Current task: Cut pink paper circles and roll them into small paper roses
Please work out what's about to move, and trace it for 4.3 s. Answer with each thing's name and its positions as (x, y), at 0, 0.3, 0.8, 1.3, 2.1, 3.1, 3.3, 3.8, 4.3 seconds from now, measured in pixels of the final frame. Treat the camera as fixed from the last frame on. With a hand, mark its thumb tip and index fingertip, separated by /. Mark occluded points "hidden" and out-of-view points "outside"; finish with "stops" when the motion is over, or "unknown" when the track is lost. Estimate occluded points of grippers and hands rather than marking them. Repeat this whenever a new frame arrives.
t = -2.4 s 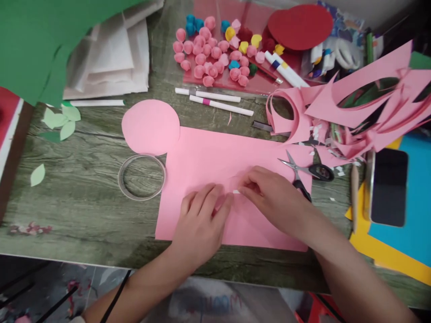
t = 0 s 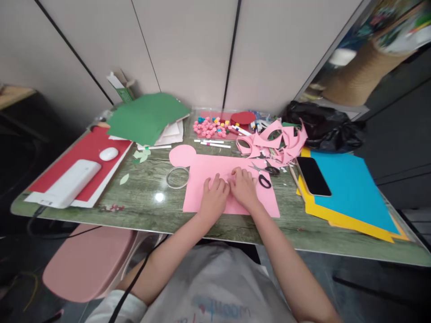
pink paper spiral: (228, 182) (226, 181) (228, 180) (228, 179) (228, 180) (230, 172) stops
left hand: (225, 192)/(229, 185) (220, 179)/(221, 177) (233, 169)/(231, 163) (230, 171)/(231, 169) (227, 171)/(227, 168) (231, 160)/(232, 160) (236, 161)/(236, 162) (235, 156)/(237, 161) (235, 157)/(237, 160)
right hand: (232, 180)/(233, 176) (266, 174)/(260, 176) unknown

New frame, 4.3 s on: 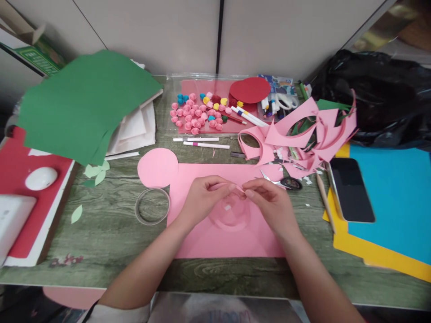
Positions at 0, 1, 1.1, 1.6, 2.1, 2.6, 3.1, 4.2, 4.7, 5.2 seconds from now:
left hand: (235, 185)/(239, 187) (238, 188)/(238, 189) (238, 188)/(238, 189) (239, 189)/(240, 191) (238, 186)/(240, 189) (237, 185)/(238, 189) (238, 186)/(238, 189) (239, 188)/(239, 191) (240, 189)/(239, 192) (242, 192)/(242, 193)

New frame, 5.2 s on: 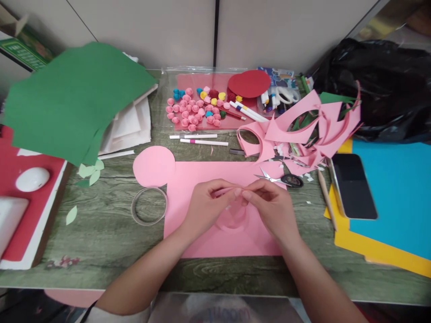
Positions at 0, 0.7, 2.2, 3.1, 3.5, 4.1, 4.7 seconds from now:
pink paper spiral: (233, 208) (233, 208) (234, 212) (234, 213) (235, 219) (244, 220) (236, 224)
left hand: (241, 191)/(241, 192) (245, 198)/(249, 198) (258, 222)/(264, 214) (241, 193)/(246, 199) (242, 200)/(250, 201) (241, 221)/(264, 197) (242, 214)/(255, 208)
right hand: (242, 192)/(244, 193) (238, 200)/(251, 199) (239, 214)/(253, 198) (243, 197)/(244, 190) (246, 197)/(243, 190) (258, 196)/(248, 193) (253, 201)/(256, 201)

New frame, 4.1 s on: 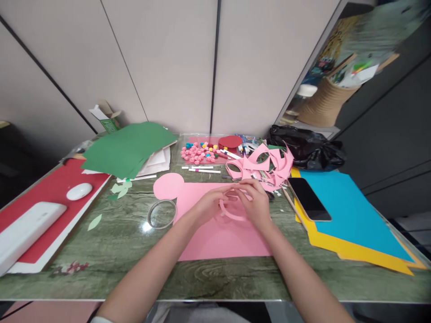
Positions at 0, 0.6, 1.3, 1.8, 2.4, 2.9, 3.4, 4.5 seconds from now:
pink paper spiral: (232, 205) (228, 208) (230, 210) (230, 214) (228, 214) (227, 209) stops
left hand: (230, 201)/(241, 187) (231, 199)/(237, 193) (228, 207)/(242, 200) (239, 205)/(246, 205) (233, 196)/(236, 198) (231, 192)/(231, 183) (233, 198)/(234, 185) (233, 197)/(230, 184)
right hand: (239, 189)/(233, 188) (236, 192)/(238, 192) (236, 197)/(244, 196) (235, 202)/(244, 200) (233, 199)/(240, 199) (232, 195)/(226, 192) (232, 195)/(231, 196) (233, 195)/(224, 193)

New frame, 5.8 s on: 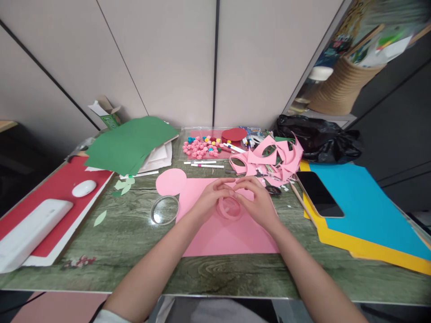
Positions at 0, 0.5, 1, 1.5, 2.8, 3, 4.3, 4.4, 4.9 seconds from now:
right hand: (235, 193)/(232, 191) (236, 192)/(236, 192) (236, 194)/(235, 193) (236, 193)/(229, 191) (238, 191)/(235, 191) (237, 193)/(240, 194) (237, 194)/(240, 195) (237, 194)/(239, 195) (236, 192)/(231, 190)

